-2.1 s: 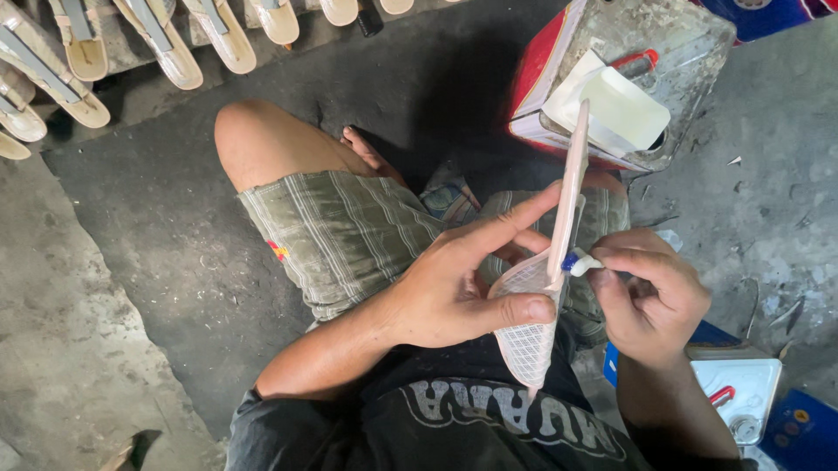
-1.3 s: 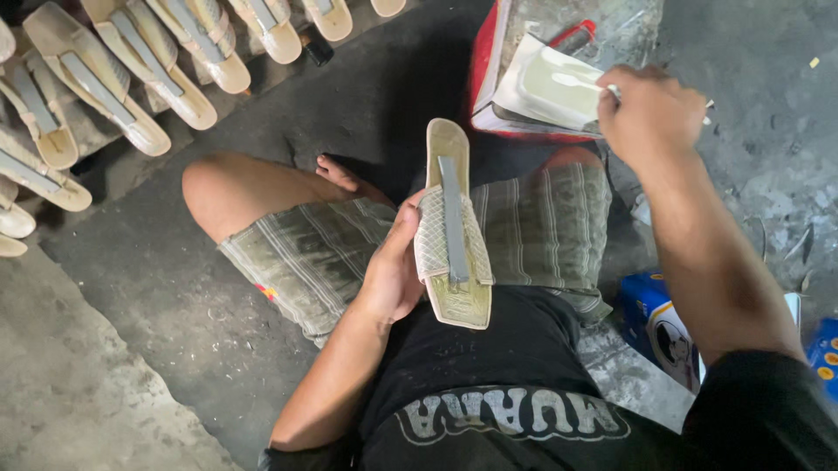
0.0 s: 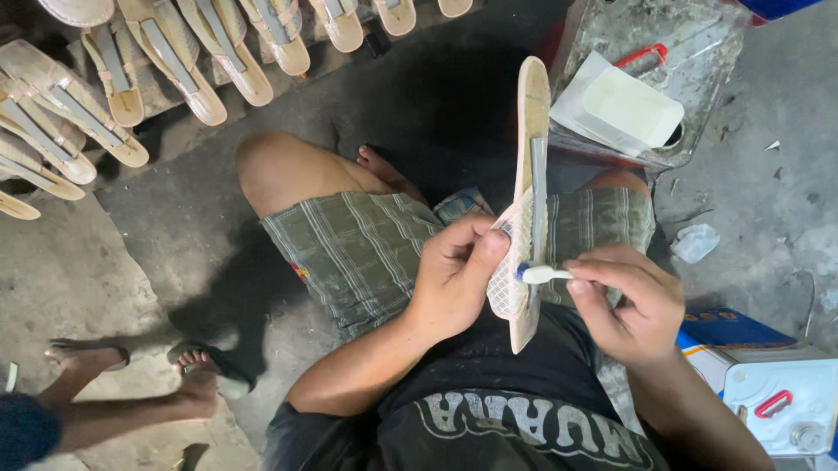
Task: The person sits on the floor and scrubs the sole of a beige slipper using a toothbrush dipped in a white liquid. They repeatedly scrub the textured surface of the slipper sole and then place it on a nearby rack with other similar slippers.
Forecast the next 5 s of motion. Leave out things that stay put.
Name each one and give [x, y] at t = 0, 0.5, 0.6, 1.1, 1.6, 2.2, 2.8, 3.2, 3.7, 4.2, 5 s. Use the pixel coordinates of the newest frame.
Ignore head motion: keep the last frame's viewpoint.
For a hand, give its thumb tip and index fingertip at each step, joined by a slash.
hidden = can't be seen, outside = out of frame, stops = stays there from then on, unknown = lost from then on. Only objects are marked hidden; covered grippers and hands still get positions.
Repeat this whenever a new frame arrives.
white toothbrush with blue bristles: [571, 275] [568, 275] [565, 288] [587, 289] [569, 281] [663, 98] [584, 263] [589, 289] [616, 172] [711, 116] [620, 153]
beige slipper with woven strap: [526, 209] [533, 205] [533, 204] [532, 218] [533, 214] [501, 213] [541, 215] [536, 215] [516, 234] [604, 183] [543, 142]
left hand: [502, 241]/[514, 243] [504, 230]/[517, 240] [503, 227]/[517, 238] [491, 233]/[510, 252] [481, 244]/[497, 266] [478, 243]/[494, 222] [519, 279]/[531, 239] [515, 283]/[526, 247] [542, 270]/[546, 220] [550, 266]/[598, 201] [492, 192]/[532, 102]
right hand: [576, 268]/[580, 256] [571, 270]/[577, 263] [570, 278]/[577, 271] [591, 283]/[589, 273] [579, 268]/[579, 254] [663, 100]/[665, 96] [595, 277]/[593, 262] [598, 280]/[598, 269] [599, 228]/[573, 191] [675, 162]/[647, 129] [647, 195]/[636, 177]

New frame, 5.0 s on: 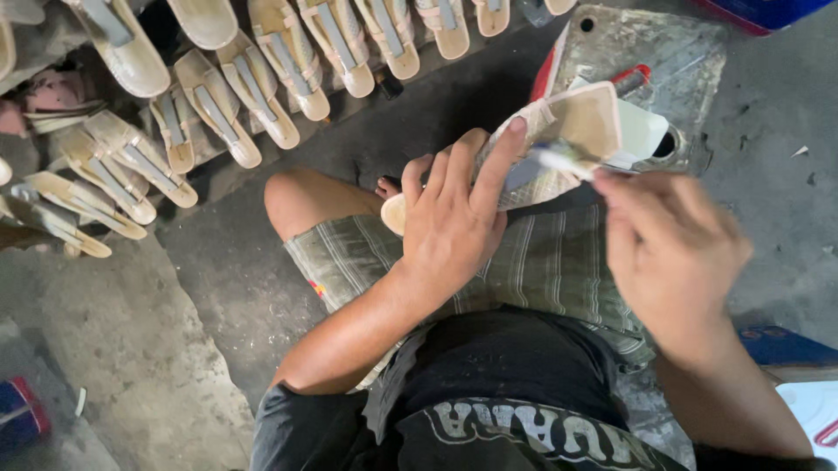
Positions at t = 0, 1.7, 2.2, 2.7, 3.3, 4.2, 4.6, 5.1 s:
white toothbrush with blue bristles: [592, 173] [657, 282] [685, 288] [611, 257] [621, 268] [656, 134] [688, 193] [563, 270]
beige slipper with woven strap: hidden hidden hidden outside [611, 191] [500, 233] [484, 213] [522, 224]
right hand: [621, 211]/[607, 193] [665, 291]/[669, 271] [689, 296]/[698, 272] [614, 270]/[620, 249] [579, 264]/[577, 242] [649, 149]/[644, 132] [689, 191]/[684, 176] [573, 285]/[568, 266]

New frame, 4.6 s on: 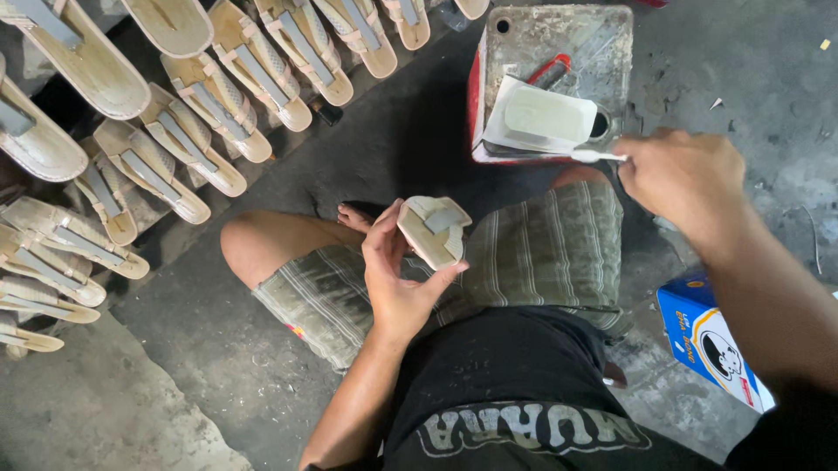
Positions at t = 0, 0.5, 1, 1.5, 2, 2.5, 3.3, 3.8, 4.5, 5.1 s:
white toothbrush with blue bristles: [622, 158] [525, 264] [534, 260] [539, 275] [545, 283] [554, 294] [567, 294] [611, 187] [614, 165] [529, 257]
beige slipper with woven strap: [435, 230] [473, 233] [476, 236] [491, 246] [501, 279] [500, 279] [524, 328] [483, 322] [451, 286] [501, 304]
left hand: [467, 264]/[400, 212] [500, 287]/[471, 267] [502, 291]/[477, 274] [510, 307]/[481, 286] [518, 333]/[482, 273] [520, 341]/[477, 244] [512, 360]/[507, 250] [441, 295]/[466, 245] [437, 280]/[412, 216] [491, 320]/[466, 229]
right hand: [623, 157]/[615, 142] [538, 276]/[529, 260] [541, 262]/[542, 253] [548, 279]/[546, 266] [552, 285]/[552, 273] [558, 293]/[560, 282] [574, 289]/[571, 280] [599, 209]/[589, 197] [611, 165]/[612, 159] [533, 263]/[534, 249]

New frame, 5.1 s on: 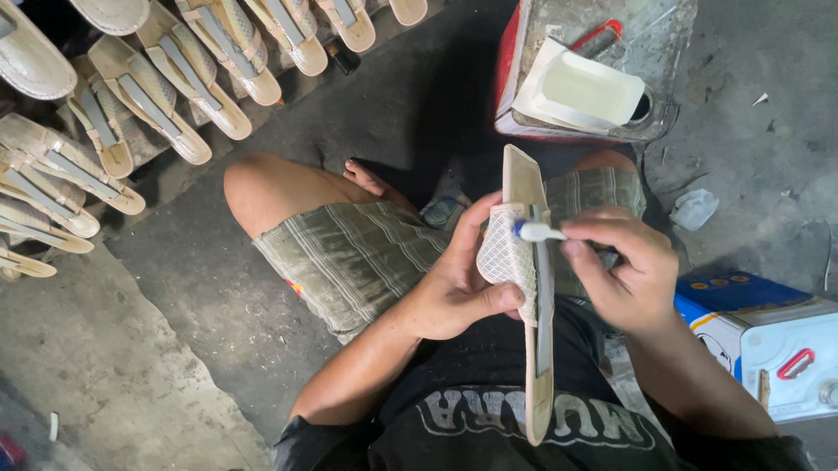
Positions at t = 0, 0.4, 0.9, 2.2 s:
white toothbrush with blue bristles: [566, 235] [582, 237] [588, 255] [569, 239]
beige slipper with woven strap: [528, 281] [533, 296] [536, 297] [524, 270]
left hand: [516, 297]/[501, 195] [523, 318]/[519, 209] [521, 316]/[522, 203] [511, 272]/[489, 183]
right hand: [568, 242]/[572, 228] [589, 240]/[586, 225] [589, 253]/[591, 240] [577, 242]/[576, 230]

